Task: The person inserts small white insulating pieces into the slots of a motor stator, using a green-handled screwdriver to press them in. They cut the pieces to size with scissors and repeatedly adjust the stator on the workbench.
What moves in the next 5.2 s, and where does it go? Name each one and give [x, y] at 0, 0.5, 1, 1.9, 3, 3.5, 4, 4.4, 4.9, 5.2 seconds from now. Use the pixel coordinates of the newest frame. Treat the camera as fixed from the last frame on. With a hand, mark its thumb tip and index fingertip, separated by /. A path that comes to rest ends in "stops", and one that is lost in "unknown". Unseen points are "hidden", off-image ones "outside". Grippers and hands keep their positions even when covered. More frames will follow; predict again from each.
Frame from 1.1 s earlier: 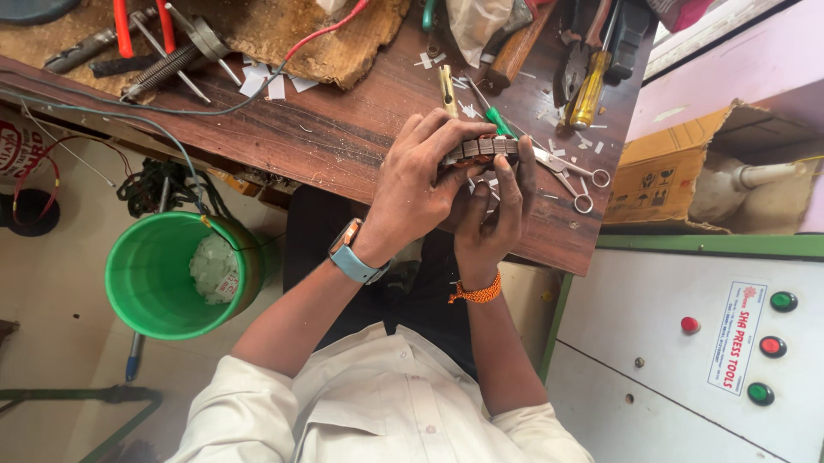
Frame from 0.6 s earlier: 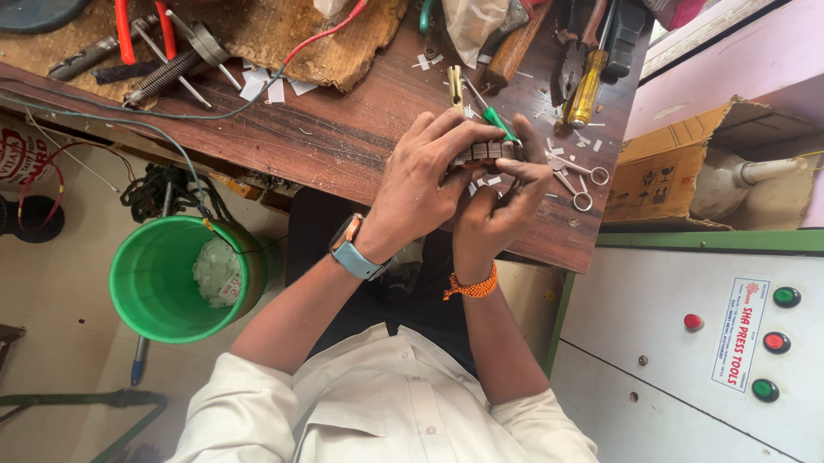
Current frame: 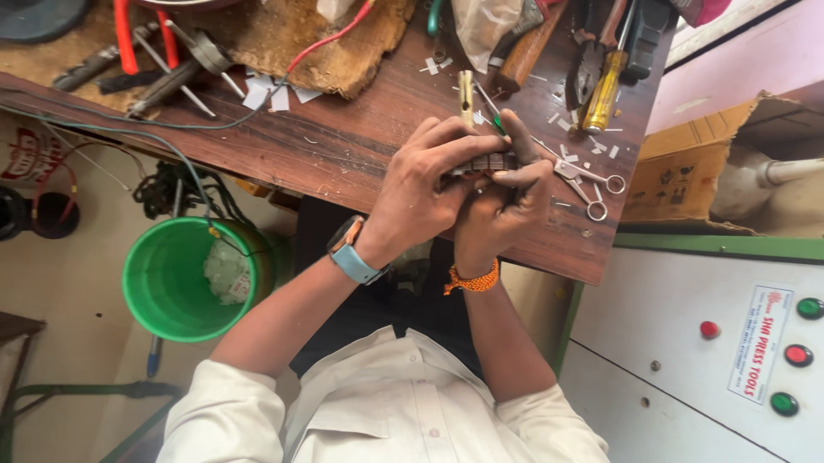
round motor stator with copper windings: [484, 165] [445, 158] [492, 157] [494, 157] [508, 155] [507, 166] [508, 159] [484, 153] [486, 165] [495, 161]
green-handled screwdriver: [496, 118] [496, 118] [496, 118] [500, 106] [621, 134] [611, 155] [607, 174] [607, 143] [607, 163] [595, 161]
left hand: [469, 181]/[497, 143] [450, 170]/[467, 140] [491, 177]/[495, 136] [495, 180]/[492, 135] [513, 181]/[504, 138] [512, 192]/[507, 149] [503, 179]/[510, 137] [477, 165]/[481, 120] [485, 185]/[499, 137] [489, 178]/[507, 135]
right hand: [503, 167]/[506, 176] [470, 162]/[474, 169] [505, 173]/[529, 164] [502, 125]/[496, 92] [581, 134]/[704, 78] [558, 149]/[666, 122] [569, 174]/[671, 134] [589, 142]/[707, 110] [588, 169]/[687, 130] [555, 165]/[646, 138]

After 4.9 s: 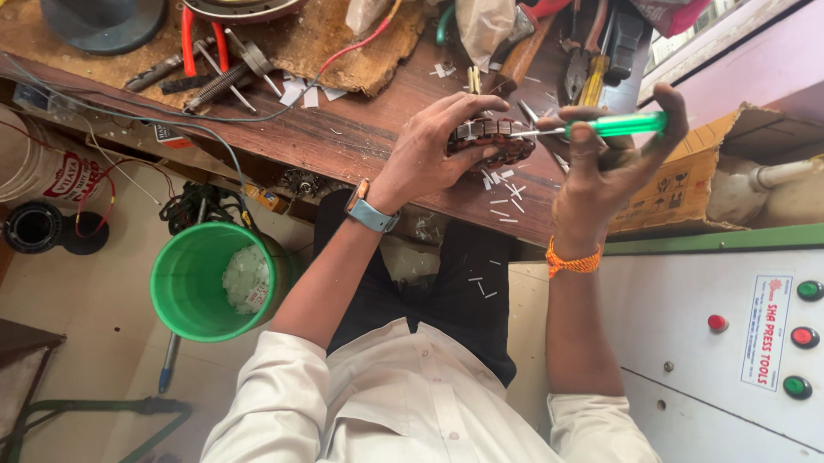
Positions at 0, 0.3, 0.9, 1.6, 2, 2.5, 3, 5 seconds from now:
round motor stator with copper windings: [492, 141] [500, 141] [498, 132] [465, 119] [441, 119] [429, 125] [428, 129] [463, 100]
green-handled screwdriver: [597, 127] [585, 121] [570, 106] [543, 75] stops
left hand: [491, 153]/[502, 105] [494, 151]/[509, 107] [506, 137]/[508, 97] [465, 108]/[471, 47] [386, 125]/[382, 93] [421, 125]/[413, 93] [430, 123]/[423, 84] outside
right hand: [579, 123]/[660, 87] [550, 116]/[623, 85] [533, 100]/[564, 85] [630, 132]/[625, 133] [605, 190]/[605, 189] [587, 189]/[589, 190] [604, 193]/[599, 193] [602, 184]/[601, 182]

